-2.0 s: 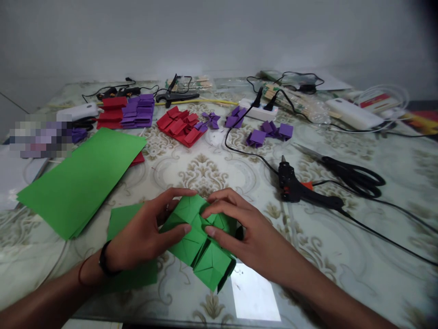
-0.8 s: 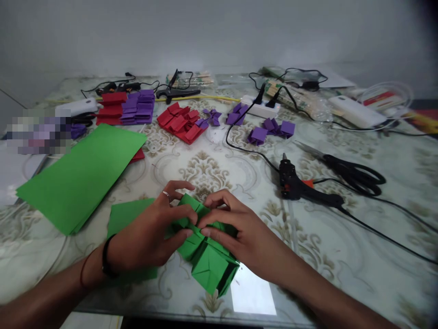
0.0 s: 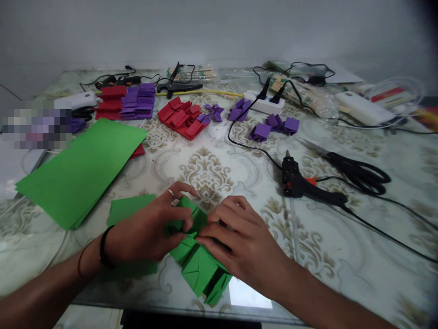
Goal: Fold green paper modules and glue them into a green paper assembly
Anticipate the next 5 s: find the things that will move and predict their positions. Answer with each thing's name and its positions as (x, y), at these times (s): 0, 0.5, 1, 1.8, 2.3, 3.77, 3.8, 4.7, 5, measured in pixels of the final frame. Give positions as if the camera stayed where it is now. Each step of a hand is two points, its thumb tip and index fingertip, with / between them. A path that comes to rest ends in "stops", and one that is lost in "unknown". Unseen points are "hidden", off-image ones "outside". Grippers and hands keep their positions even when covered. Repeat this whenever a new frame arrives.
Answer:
green folded paper assembly: (198, 251) (196, 253) (197, 253) (195, 244) (197, 242) (196, 238) (196, 238) (195, 241) (194, 241)
left hand: (179, 229)/(186, 237) (181, 233)/(183, 240) (186, 233)/(190, 245) (191, 228)/(191, 232) (192, 227)/(192, 227) (187, 220)/(194, 225) (187, 220)/(194, 225) (189, 223)/(183, 238) (190, 225)/(180, 244)
right hand: (198, 231)/(199, 239) (193, 239)/(197, 244) (194, 239)/(199, 245) (201, 231)/(202, 237) (201, 228)/(202, 231) stops

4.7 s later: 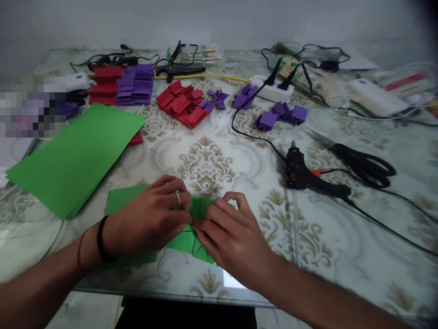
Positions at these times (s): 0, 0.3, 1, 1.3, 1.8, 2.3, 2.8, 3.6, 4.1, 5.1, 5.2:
green folded paper assembly: (194, 231) (194, 232) (194, 230) (196, 230) (195, 231) (197, 230) (196, 228) (205, 228) (209, 235) (204, 231) (203, 231)
left hand: (189, 213)/(182, 228) (190, 215)/(180, 234) (185, 213)/(187, 224) (188, 214)/(185, 229) (186, 215)/(189, 227) (190, 208)/(198, 209) (190, 213)/(199, 194) (188, 217)/(200, 192) (192, 218)/(206, 202) (178, 202)/(191, 199) (178, 202)/(193, 198)
right hand: (196, 219)/(196, 230) (197, 219)/(204, 234) (195, 218)/(203, 231) (195, 218)/(203, 234) (195, 218)/(200, 228) (196, 216)/(198, 220) (194, 225)/(203, 235) (213, 200)/(206, 201) (211, 205)/(203, 193) (211, 205)/(199, 205) (208, 209)/(195, 209)

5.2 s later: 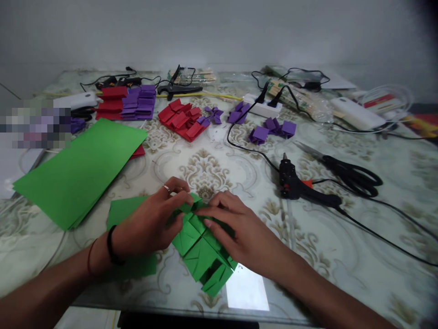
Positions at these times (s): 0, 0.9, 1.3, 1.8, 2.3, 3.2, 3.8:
green folded paper assembly: (203, 241) (204, 245) (205, 246) (206, 247) (206, 247) (206, 247) (207, 259)
left hand: (178, 212)/(193, 208) (176, 210)/(189, 216) (187, 218)/(191, 218) (190, 215)/(198, 212) (188, 218)/(196, 219) (190, 216)/(201, 201) (191, 222)/(201, 199)
right hand: (208, 219)/(195, 219) (218, 227)/(208, 226) (212, 231)/(207, 232) (210, 227)/(205, 231) (208, 224)/(200, 213) (207, 217)/(205, 205) (209, 219)/(209, 215)

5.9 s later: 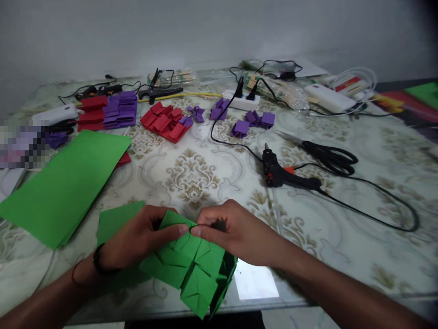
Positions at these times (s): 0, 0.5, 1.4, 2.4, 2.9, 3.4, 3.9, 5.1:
green folded paper assembly: (192, 261) (179, 214) (179, 262) (183, 238) (177, 226) (182, 228) (171, 207) (193, 187)
left hand: (191, 226)/(177, 246) (165, 189)/(160, 202) (184, 234)/(171, 239) (185, 230)/(190, 224) (180, 211)/(182, 209) (179, 207)/(183, 215) (166, 189)/(163, 199) (123, 241)/(130, 203)
right hand: (182, 236)/(204, 245) (207, 188)/(200, 188) (182, 232)/(199, 237) (188, 231)/(203, 216) (187, 214)/(198, 215) (190, 207)/(206, 219) (191, 204)/(207, 218) (206, 198)/(205, 209)

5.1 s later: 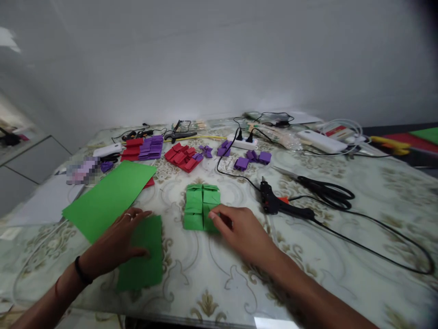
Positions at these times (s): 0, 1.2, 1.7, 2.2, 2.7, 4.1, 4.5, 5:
green folded paper assembly: (202, 207) (201, 197) stops
small green paper sheet: (141, 251) (185, 240) (188, 232) (195, 242) (196, 236) (195, 243) stops
left hand: (144, 245)/(153, 215) (186, 234)/(187, 216) (182, 220)/(180, 224) (187, 227)/(190, 236) (188, 231)/(194, 211) (186, 233)/(200, 217) stops
right hand: (210, 214)/(210, 225) (203, 244)/(181, 229) (195, 239)/(195, 241) (195, 233)/(210, 245) (200, 224)/(206, 234) (199, 216)/(204, 216) (199, 215)/(206, 225) (199, 217)/(207, 224)

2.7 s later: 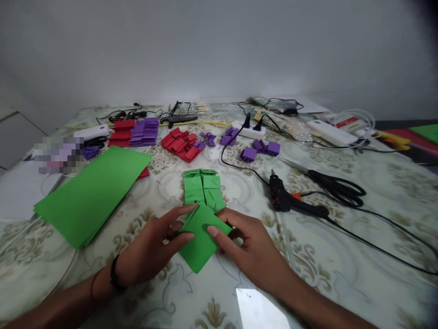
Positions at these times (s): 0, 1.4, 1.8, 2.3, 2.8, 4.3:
small green paper sheet: (201, 238) (201, 248) (202, 247) (201, 246) (203, 244) (192, 230)
left hand: (191, 233)/(197, 208) (190, 237)/(206, 217) stops
right hand: (207, 226)/(214, 238) (209, 219)/(212, 217) (209, 218)/(214, 227) (208, 220)/(215, 226) (211, 217)/(216, 226) (210, 216)/(220, 240)

